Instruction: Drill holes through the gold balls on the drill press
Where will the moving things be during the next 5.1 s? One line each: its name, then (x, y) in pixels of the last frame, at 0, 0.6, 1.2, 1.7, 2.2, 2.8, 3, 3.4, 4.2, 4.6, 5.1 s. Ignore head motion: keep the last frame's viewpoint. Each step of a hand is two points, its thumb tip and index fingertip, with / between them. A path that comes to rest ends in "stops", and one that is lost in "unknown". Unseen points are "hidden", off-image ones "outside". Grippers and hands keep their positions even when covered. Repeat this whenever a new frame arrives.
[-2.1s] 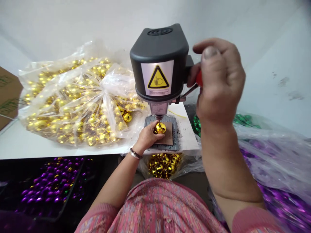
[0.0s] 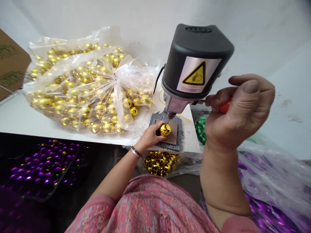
drill press lever with red knob: (224, 107) (222, 111) (221, 114) (222, 112) (230, 86) (219, 69) (224, 70) (229, 100) (206, 121) (205, 121) (203, 121)
gold ball: (165, 130) (157, 159) hidden hidden hidden hidden hidden hidden hidden hidden hidden
gold ball: (134, 111) (137, 112) (140, 113) (156, 124) (162, 125) (166, 125) stops
left hand: (165, 137)/(167, 123) (135, 112)/(138, 107) (141, 117)/(138, 109) (158, 126)/(158, 122) (162, 129)/(159, 119) (165, 130)/(163, 119) (167, 132)/(165, 119) (167, 133)/(165, 119) (167, 133)/(167, 121) (167, 133)/(167, 122) (168, 133)/(169, 123)
right hand: (252, 81)/(229, 79) (247, 92)/(225, 86) (240, 96)/(218, 94) (243, 94)/(219, 94) (257, 51)/(235, 64) (246, 27)/(224, 48) (258, 24)/(224, 47) (238, 79)/(236, 62) (207, 115)/(205, 104) (205, 122)/(205, 114) (199, 127)/(200, 123)

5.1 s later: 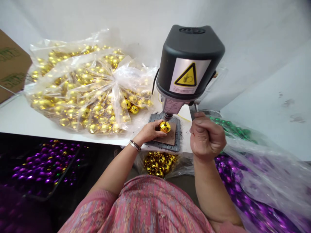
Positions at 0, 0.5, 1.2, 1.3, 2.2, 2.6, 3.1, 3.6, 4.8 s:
drill press lever with red knob: (198, 122) (221, 97) (219, 102) (218, 102) (217, 107) (216, 107) (217, 108) (221, 100) (222, 66)
gold ball: (165, 127) (163, 132) (156, 139) (157, 143) hidden hidden hidden hidden hidden
gold ball: hidden hidden hidden hidden (142, 113) (153, 124) (152, 127) (154, 125) (164, 127)
left hand: (167, 134)/(167, 123) (162, 140)/(163, 124) (153, 141)/(156, 130) (155, 146)/(159, 133) (145, 119)/(144, 109) (152, 124)/(154, 121) (152, 133)/(154, 122) (156, 125)/(152, 120) (166, 133)/(164, 120)
right hand: (195, 128)/(195, 125) (242, 66)/(220, 74) (239, 79)/(217, 82) (240, 80)/(218, 83) (236, 89)/(214, 89) (236, 89)/(214, 92) (236, 90)/(213, 94) (246, 76)/(215, 85) (246, 31)/(227, 52)

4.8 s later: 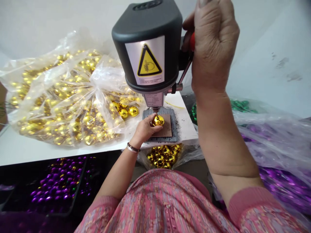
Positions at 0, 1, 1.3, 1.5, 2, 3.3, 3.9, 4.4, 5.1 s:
drill press lever with red knob: (192, 42) (184, 113) (183, 112) (182, 112) (193, 92) (194, 82) (194, 42) (193, 42) (190, 101)
gold ball: (133, 111) (133, 111) (133, 111) (133, 111) (133, 111) (132, 115) (147, 123) (155, 121) (158, 122)
left hand: (161, 127)/(157, 114) (162, 127)/(159, 116) (162, 128)/(159, 116) (162, 127)/(159, 115) (161, 132)/(159, 117) (134, 118)/(138, 110) (152, 123)/(146, 117) (159, 124)/(153, 115) (162, 127)/(158, 115)
right hand: outside/(192, 25) (186, 108)/(183, 98) (188, 110)/(185, 102) (184, 116)/(181, 110) (208, 59)/(186, 66) (207, 46)/(187, 63) outside/(189, 27) outside/(190, 29) (189, 78)/(179, 71)

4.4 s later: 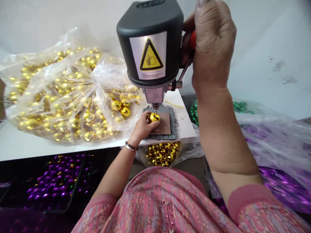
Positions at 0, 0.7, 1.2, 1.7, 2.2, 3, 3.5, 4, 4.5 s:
drill press lever with red knob: (193, 40) (189, 96) (183, 111) (181, 105) (179, 105) (191, 88) (191, 90) (192, 85) (192, 41)
gold ball: (154, 118) (157, 119) (155, 119) (153, 120) (152, 120) (147, 161) hidden hidden hidden
gold ball: (125, 112) (125, 112) (125, 112) (125, 112) (125, 112) (125, 112) (128, 112) (150, 119) (150, 118)
left hand: (158, 122)/(152, 113) (161, 125)/(158, 113) (161, 125)/(158, 113) (161, 125)/(158, 114) (161, 126)/(158, 114) (142, 120)/(143, 112) (129, 116)/(128, 110) (154, 124)/(153, 116) (152, 118)/(153, 116)
right hand: outside/(191, 27) (189, 74)/(179, 66) (181, 103)/(174, 94) (180, 108)/(177, 102) (181, 108)/(179, 104) (202, 59)/(186, 63) (199, 64)/(186, 73) (201, 56)/(185, 68) outside/(186, 19)

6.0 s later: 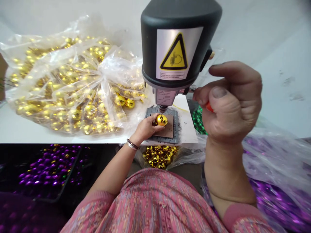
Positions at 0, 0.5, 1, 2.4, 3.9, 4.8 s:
drill press lever with red knob: (209, 106) (199, 117) (194, 120) (215, 91) (212, 99) (218, 40)
gold ball: (162, 120) (162, 120) (160, 121) (157, 135) hidden hidden
gold ball: (120, 100) (120, 100) (120, 100) (120, 100) (148, 122) (154, 120)
left hand: (164, 127)/(163, 117) (164, 127)/(163, 116) (164, 127)/(163, 116) (158, 142)/(163, 127) (154, 127)/(149, 113) (157, 125)/(153, 116)
right hand: (214, 88)/(208, 70) (203, 107)/(197, 97) (199, 113)/(199, 106) (241, 57)/(214, 60) (233, 73)/(207, 80) outside/(226, 20)

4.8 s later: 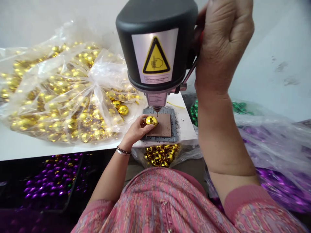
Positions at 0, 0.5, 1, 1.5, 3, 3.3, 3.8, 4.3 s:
drill press lever with red knob: (202, 38) (201, 37) (204, 41) (194, 112) (194, 109) (201, 95) stops
gold ball: (151, 121) (157, 120) (158, 120) (156, 121) (154, 124) (152, 133) hidden hidden
gold ball: (123, 110) (123, 110) (123, 110) (123, 110) (123, 110) (123, 110) (123, 110) (141, 115)
left hand: (154, 125)/(150, 117) (157, 125)/(156, 114) (161, 127)/(158, 113) (161, 127)/(160, 115) (161, 130)/(160, 116) (158, 140)/(160, 123) (123, 108)/(122, 107) (144, 115)/(145, 109)
right hand: outside/(207, 16) outside/(205, 16) outside/(199, 21) (198, 98)/(193, 80) (202, 88)/(197, 81) (215, 59)/(200, 67) (216, 68)/(198, 76) (217, 67)/(196, 79)

